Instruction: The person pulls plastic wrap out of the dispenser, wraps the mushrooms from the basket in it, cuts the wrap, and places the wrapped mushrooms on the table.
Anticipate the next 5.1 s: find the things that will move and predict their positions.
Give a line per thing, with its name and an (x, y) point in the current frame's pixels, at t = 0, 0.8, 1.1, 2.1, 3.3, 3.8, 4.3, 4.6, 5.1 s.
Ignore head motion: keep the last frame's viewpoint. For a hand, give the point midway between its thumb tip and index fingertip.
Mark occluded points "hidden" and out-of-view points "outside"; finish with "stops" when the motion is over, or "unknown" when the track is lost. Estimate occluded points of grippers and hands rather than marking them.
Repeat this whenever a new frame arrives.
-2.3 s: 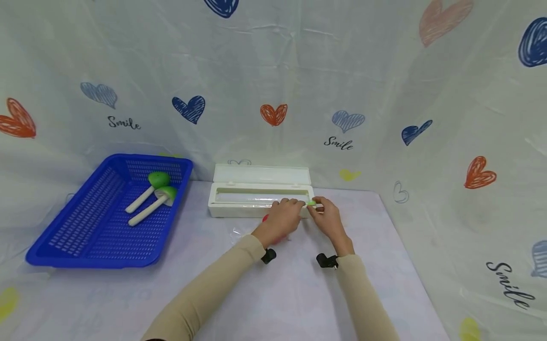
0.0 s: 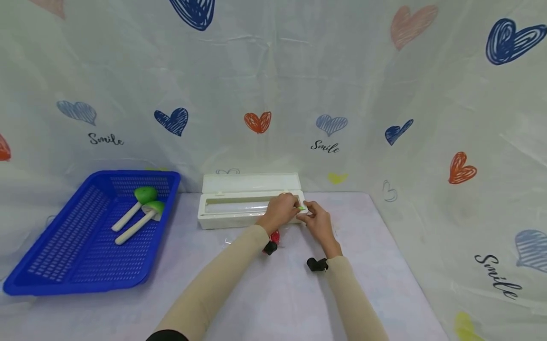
green sliding cutter tab: (302, 208) (289, 209) (289, 209) (270, 209) (253, 210) (241, 211) (234, 211) (231, 211) (228, 212)
left hand: (297, 211) (285, 211) (285, 211) (265, 213) (248, 215) (239, 215) (231, 216) (228, 215) (225, 215)

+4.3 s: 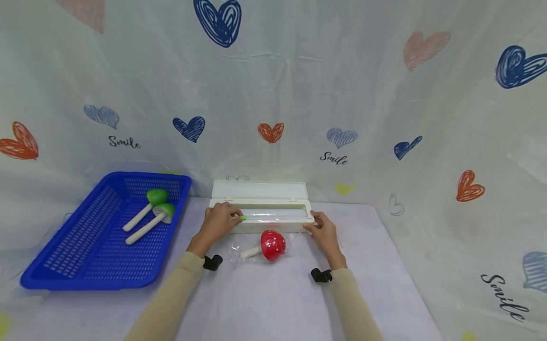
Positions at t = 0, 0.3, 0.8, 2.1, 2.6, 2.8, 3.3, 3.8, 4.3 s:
red-capped toy mushroom: (268, 247) (268, 247) (268, 247) (268, 247) (268, 247) (268, 244) (268, 247) (265, 259) (260, 251)
green sliding cutter tab: (243, 217) (239, 217) (237, 218) (213, 217) stops
clear plastic wrap sheet: (262, 248) (262, 248) (262, 248) (262, 248) (262, 248) (268, 247) (267, 249) (264, 260) (259, 252)
left hand: (239, 221) (237, 220) (233, 220) (207, 216) (248, 253) (251, 255) (246, 257) (242, 264) (239, 261)
right hand: (305, 220) (305, 219) (305, 220) (307, 219) (312, 215) (305, 224) (281, 248) (278, 251) (276, 246)

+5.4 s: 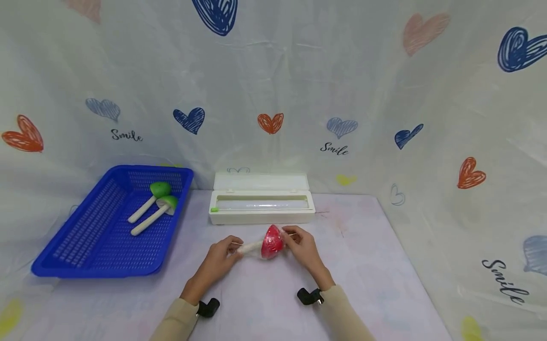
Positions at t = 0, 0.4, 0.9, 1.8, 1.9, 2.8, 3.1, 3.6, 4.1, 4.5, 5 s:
red-capped toy mushroom: (267, 243) (265, 244) (269, 242) (295, 239) (303, 236) (339, 218) (344, 216) stops
clear plastic wrap sheet: (263, 245) (261, 245) (264, 244) (292, 240) (300, 238) (336, 220) (340, 219) stops
left hand: (239, 252) (239, 253) (242, 254) (270, 249) (277, 249) (322, 243) (326, 243) (289, 218) (238, 209) (235, 211) (236, 206)
right hand: (278, 234) (279, 236) (282, 234) (310, 232) (317, 231) (348, 213) (354, 213) (324, 203) (292, 209) stops

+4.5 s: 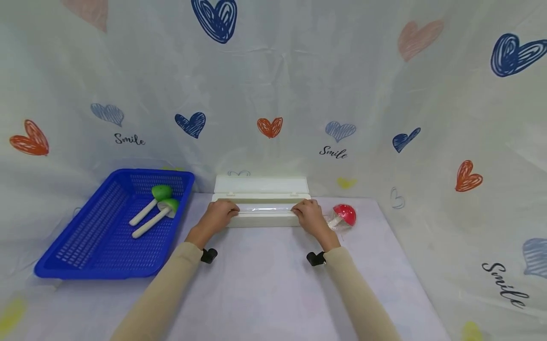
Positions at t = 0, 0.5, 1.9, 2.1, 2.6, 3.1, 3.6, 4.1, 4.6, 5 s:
right hand: (290, 213) (288, 211) (293, 206) (294, 207) (296, 210) (297, 211) (298, 214) (299, 218) (301, 219) (306, 213)

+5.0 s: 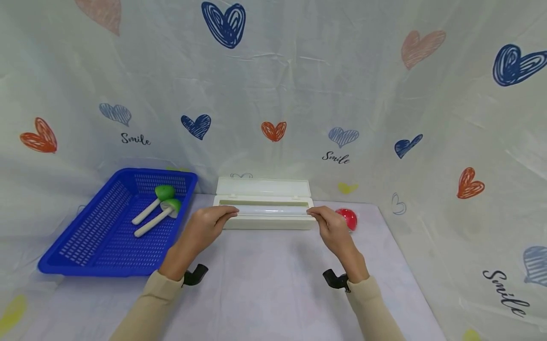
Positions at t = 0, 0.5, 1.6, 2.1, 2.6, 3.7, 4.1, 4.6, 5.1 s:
clear plastic wrap sheet: (273, 211) (274, 212) (266, 249) (267, 252) stops
left hand: (231, 215) (231, 218) (233, 286) (231, 287) (217, 287) (162, 196) (153, 206) (155, 217) (147, 213)
right hand: (308, 216) (312, 217) (303, 277) (298, 275) (306, 271) stops

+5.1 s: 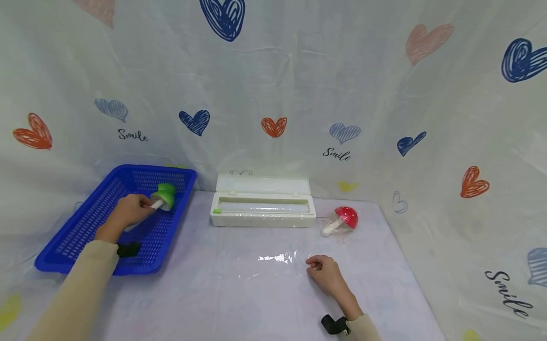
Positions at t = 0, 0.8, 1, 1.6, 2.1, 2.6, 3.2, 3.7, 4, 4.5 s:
green-capped toy mushroom: (154, 207) (187, 190) (213, 199) (268, 240) (271, 245) (273, 248) stops
left hand: (145, 210) (181, 192) (208, 202) (262, 242) (265, 251) stops
right hand: (305, 271) (307, 270) (308, 268) (308, 269) (306, 271) (309, 265) (306, 273) (288, 248) (279, 244) (276, 245)

